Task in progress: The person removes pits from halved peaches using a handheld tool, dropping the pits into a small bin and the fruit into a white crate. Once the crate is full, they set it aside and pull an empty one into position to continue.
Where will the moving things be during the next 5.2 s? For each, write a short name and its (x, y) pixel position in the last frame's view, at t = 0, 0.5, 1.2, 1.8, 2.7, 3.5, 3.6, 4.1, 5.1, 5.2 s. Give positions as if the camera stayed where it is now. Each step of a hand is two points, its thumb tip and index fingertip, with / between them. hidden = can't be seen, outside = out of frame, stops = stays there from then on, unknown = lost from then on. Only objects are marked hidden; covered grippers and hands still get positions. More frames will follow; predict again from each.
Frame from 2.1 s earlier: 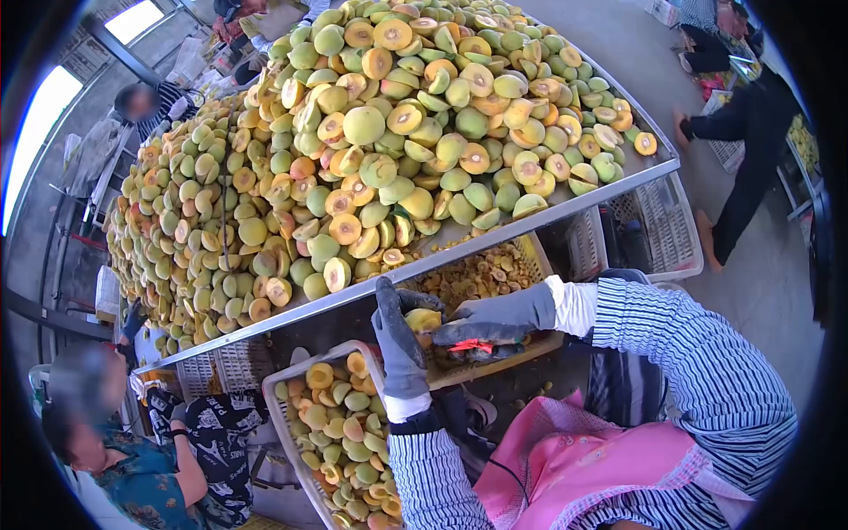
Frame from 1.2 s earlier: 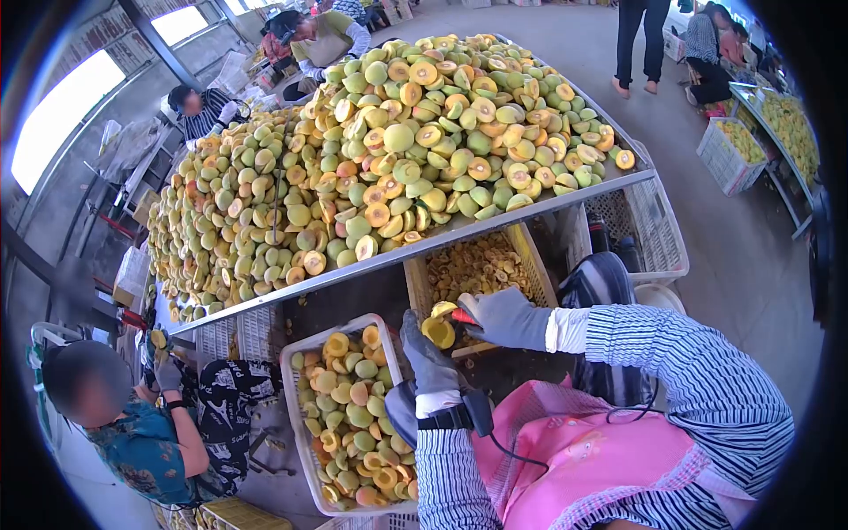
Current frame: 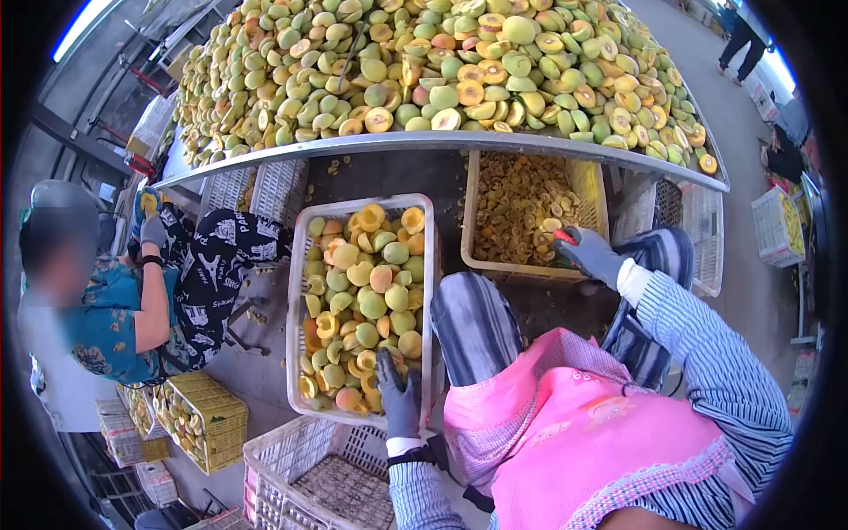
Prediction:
red-handled pitting tool: (563, 236) (570, 261) (550, 245) (548, 248) (534, 240) (532, 230) (485, 241) (414, 281) (373, 223) (364, 221)
left hand: (415, 374)/(385, 351) (405, 343)/(381, 321) (404, 304)/(392, 273) (332, 240)/(309, 237) (413, 226)/(403, 200) (307, 270)/(296, 266) (296, 296)/(280, 293) (291, 298)/(284, 312) (297, 295)/(282, 294) (308, 289)/(290, 279)
right hand: (555, 243)/(564, 243) (565, 267)/(578, 270) (546, 254)/(556, 259) (542, 252)/(553, 247) (532, 244)/(525, 262) (522, 242)/(526, 235) (485, 250)/(482, 233) (415, 272)/(409, 271) (377, 229)/(365, 220) (372, 217)/(364, 210)

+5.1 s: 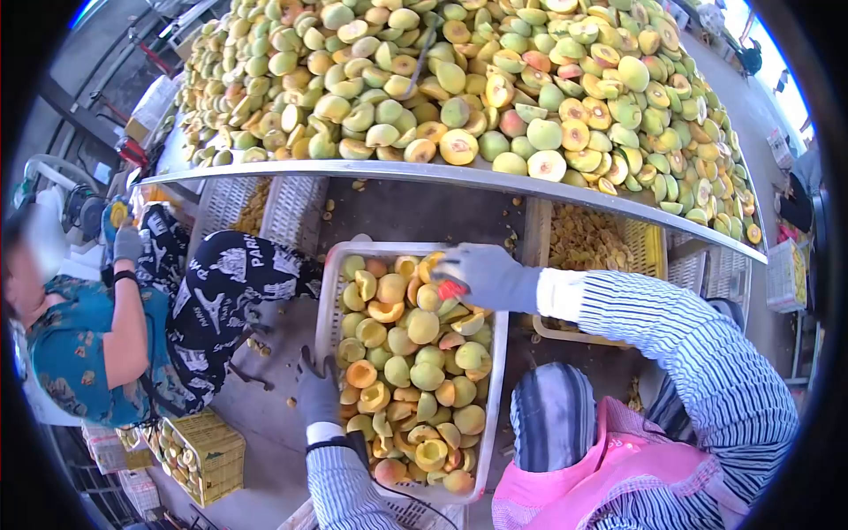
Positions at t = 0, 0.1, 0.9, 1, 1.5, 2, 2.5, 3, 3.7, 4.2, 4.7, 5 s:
red-handled pitting tool: (449, 288) (428, 276) (466, 263) (513, 247) (659, 213) (675, 109) (685, 244) (657, 258) (689, 278) (656, 279) (663, 283) (632, 297)
peach half: hidden hidden hidden hidden hidden hidden (649, 228) (659, 237) (665, 245) (658, 267) (621, 284) (615, 311)
left hand: (330, 357)/(308, 351) (351, 359)/(325, 342) (432, 341)/(419, 307) (438, 335)/(419, 301) (492, 316)/(490, 284) (672, 205)/(651, 176) (656, 239)/(639, 207) (666, 223)/(653, 216) (679, 236)/(629, 193) (658, 220)/(650, 245) (597, 242)/(620, 254) (588, 281)/(607, 281)
right hand: (455, 296)/(438, 282) (438, 273)/(428, 261) (469, 282)/(467, 259) (504, 271)/(505, 253) (647, 225)/(652, 206) (671, 118)/(659, 109) (684, 254)/(686, 237) (659, 272)/(657, 260) (685, 257)/(682, 296) (661, 295)/(658, 288) (663, 303)/(666, 281) (639, 309)/(650, 289)

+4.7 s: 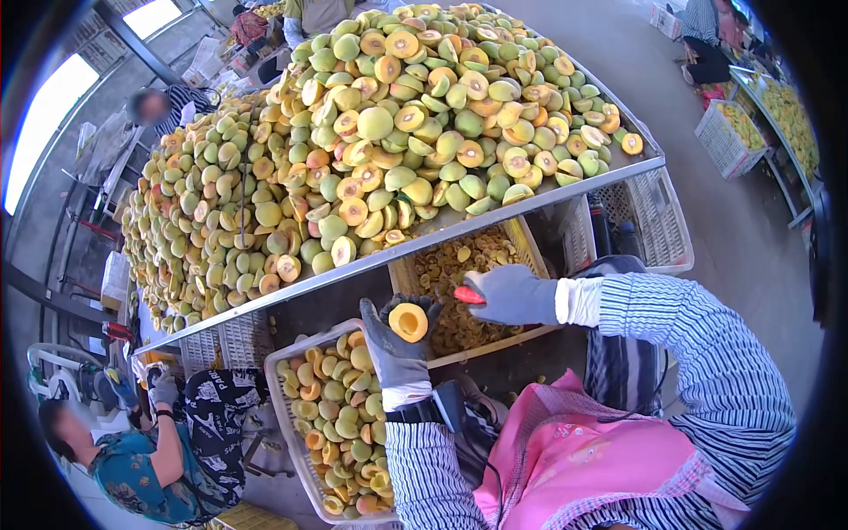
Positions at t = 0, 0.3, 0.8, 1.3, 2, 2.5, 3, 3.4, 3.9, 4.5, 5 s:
red-handled pitting tool: (468, 294) (427, 326) (483, 293) (438, 148) (434, 298) (424, 321) (475, 310) (450, 299) (494, 274) (438, 152) (445, 269)
peach half: (408, 322) (406, 348) (295, 447) hidden hidden hidden hidden hidden hidden hidden hidden
peach half: hidden hidden hidden hidden (403, 288) (399, 312) (416, 294) (429, 318) hidden hidden hidden
left hand: (361, 306)/(397, 299) (360, 340)/(385, 329) (263, 447)/(273, 440) (280, 423)/(279, 419) (370, 285)/(401, 266) (359, 302)/(389, 298) (382, 289)/(410, 278) (398, 309)/(413, 297) (290, 459)/(289, 456) (305, 377)/(296, 357) (384, 277)/(401, 256)
right hand: (471, 314)/(476, 288) (443, 331)/(445, 311) (478, 310)/(486, 289) (442, 166)/(443, 137) (429, 315)/(441, 287) (416, 334)/(433, 328) (459, 296)/(472, 320) (464, 306)/(460, 284) (488, 292)/(491, 266) (440, 168)/(448, 143) (435, 294)/(446, 264)

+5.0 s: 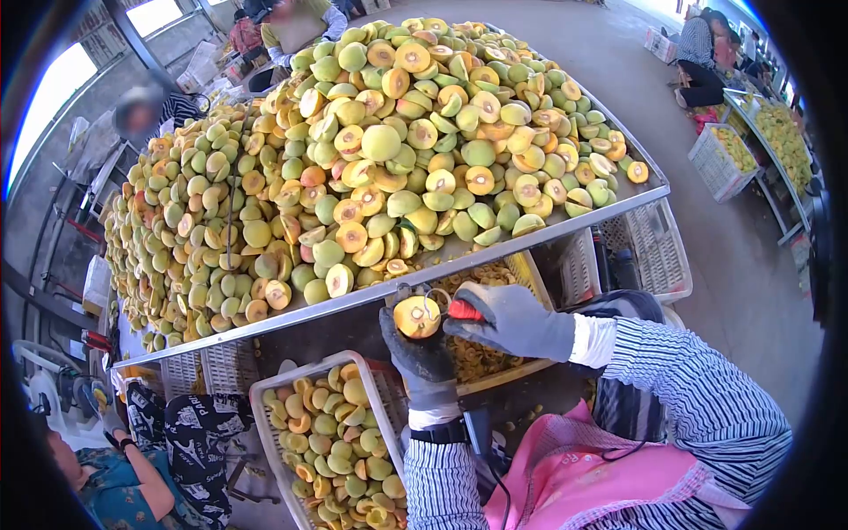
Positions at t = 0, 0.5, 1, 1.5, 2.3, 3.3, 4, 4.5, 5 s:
red-handled pitting tool: (460, 309) (432, 360) (430, 373) (482, 376) (497, 321) (501, 335) (446, 171) (450, 276) (428, 313)
peach half: (416, 317) (403, 354) (400, 366) (445, 358) (428, 335) (298, 488) hidden hidden hidden
peach half: hidden hidden hidden hidden hidden hidden (438, 183) (414, 281) (403, 307)
left hand: (389, 315)/(407, 290) (361, 349)/(384, 333) (362, 363)/(386, 345) (415, 325)/(448, 336) (390, 325)/(416, 312) (272, 488)/(276, 477) (273, 477)/(271, 459) (394, 294)/(390, 265) (408, 302)/(372, 283)
right hand: (449, 336)/(460, 303) (424, 378)/(432, 346) (421, 390)/(433, 381) (466, 376)/(488, 392) (493, 338)/(501, 332) (495, 350)/(504, 329) (439, 186)/(455, 168) (436, 292)/(432, 276) (424, 332)/(440, 310)

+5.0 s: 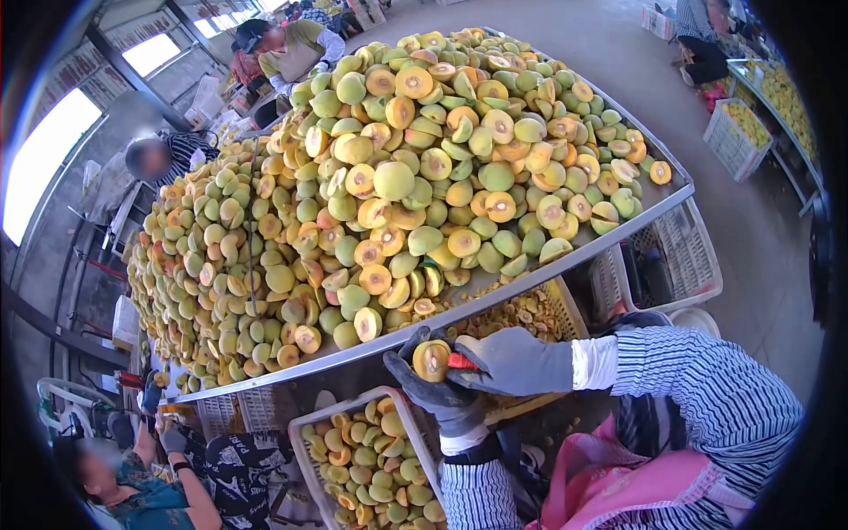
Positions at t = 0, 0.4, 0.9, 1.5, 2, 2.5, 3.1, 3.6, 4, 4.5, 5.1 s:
red-handled pitting tool: (458, 360) (464, 371) (497, 382) (499, 366) (470, 416) (501, 463) (499, 435) (530, 360) (521, 350) (391, 189) (485, 380)
peach half: (432, 360) (436, 366) (451, 370) (445, 385) (465, 439) (458, 486) (485, 457) (375, 495) hidden hidden hidden
left hand: (436, 356)/(399, 338) (401, 361)/(428, 345) (421, 349)/(451, 344) (405, 374)/(441, 360) (419, 436)/(444, 403) (444, 495)/(442, 467) (456, 458)/(454, 433) (357, 509)/(361, 479) (326, 496)/(314, 497) (311, 488)/(304, 475) (427, 378)/(434, 357)
right hand: (455, 381)/(470, 355) (459, 388)/(470, 366) (474, 375)/(487, 401) (501, 389)/(507, 362) (469, 443)/(468, 416) (492, 486)/(495, 459) (514, 439)/(505, 422) (527, 380)/(533, 361) (516, 368)/(522, 340) (401, 210)/(391, 169) (476, 400)/(486, 366)

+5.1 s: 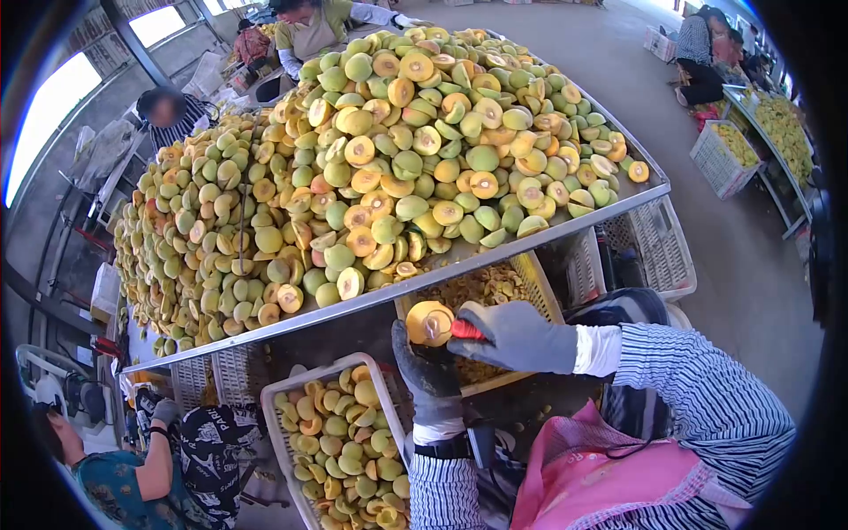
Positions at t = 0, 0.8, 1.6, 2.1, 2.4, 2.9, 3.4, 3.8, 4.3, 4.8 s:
red-handled pitting tool: (462, 329) (432, 373) (495, 371) (508, 304) (468, 333) (508, 360) (410, 167) (454, 165) (459, 343) (438, 397)
peach half: (429, 323) (405, 365) (458, 344) (433, 331) (441, 349) (292, 431) hidden hidden hidden hidden
peach half: hidden hidden hidden hidden hidden hidden hidden (441, 182) (427, 336) (399, 372)
left hand: (406, 328)/(414, 312) (364, 360)/(389, 347) (436, 314)/(454, 324) (392, 327)/(420, 310) (401, 338)/(418, 320) (259, 429)/(266, 416) (285, 422)/(269, 422) (343, 339)/(351, 315) (395, 332)/(418, 314) (365, 368)/(391, 349)
right hand: (453, 346)/(464, 317) (423, 389)/(449, 394) (470, 362)/(484, 386) (495, 322)/(505, 321) (476, 347)/(479, 322) (507, 377)/(520, 361) (405, 186)/(414, 159) (440, 189)/(447, 174) (452, 362)/(468, 338) (412, 385)/(439, 406)

